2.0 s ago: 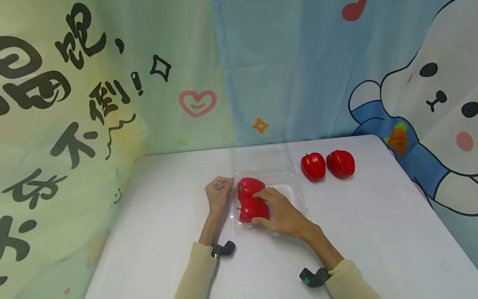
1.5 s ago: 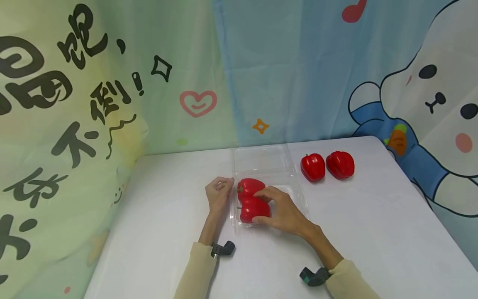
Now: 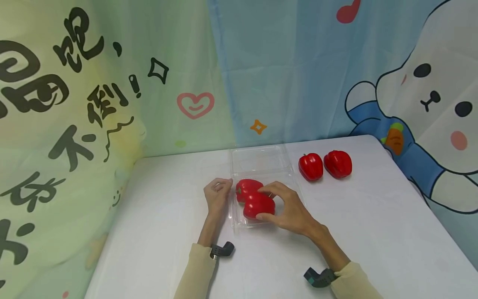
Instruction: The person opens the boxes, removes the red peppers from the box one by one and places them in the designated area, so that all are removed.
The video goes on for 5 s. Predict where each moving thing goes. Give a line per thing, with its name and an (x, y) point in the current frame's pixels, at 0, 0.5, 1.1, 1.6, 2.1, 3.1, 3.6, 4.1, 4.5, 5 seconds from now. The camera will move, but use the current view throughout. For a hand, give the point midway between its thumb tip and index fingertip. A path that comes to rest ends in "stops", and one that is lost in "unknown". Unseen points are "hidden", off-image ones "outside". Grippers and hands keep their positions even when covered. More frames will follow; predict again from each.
red bell pepper: (259, 206) (262, 203) (268, 199) (279, 192) (295, 184) (319, 185) (321, 189) (322, 193) stops
right hand: (263, 203) (265, 200) (273, 196) (284, 190) (303, 181) (328, 180) (329, 183) (329, 188) stops

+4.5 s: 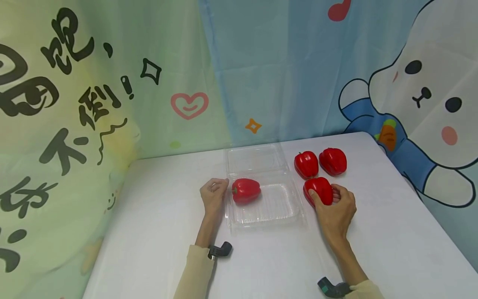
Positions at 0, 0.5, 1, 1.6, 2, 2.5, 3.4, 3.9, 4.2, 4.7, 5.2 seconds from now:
red bell pepper: (246, 190) (246, 190) (246, 190) (246, 190) (246, 190) (246, 190) (246, 191) (246, 192) (251, 191) (260, 185) (286, 177)
right hand: (325, 187) (324, 188) (326, 184) (295, 179) (276, 184) (263, 186) (254, 188) (254, 189) (257, 189) (268, 186) (294, 177)

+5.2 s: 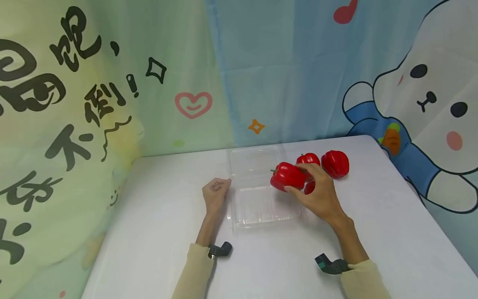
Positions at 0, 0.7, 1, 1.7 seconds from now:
red bell pepper: (288, 178) (329, 172) (348, 176) (352, 194)
right hand: (296, 178) (337, 170) (356, 174) (359, 190)

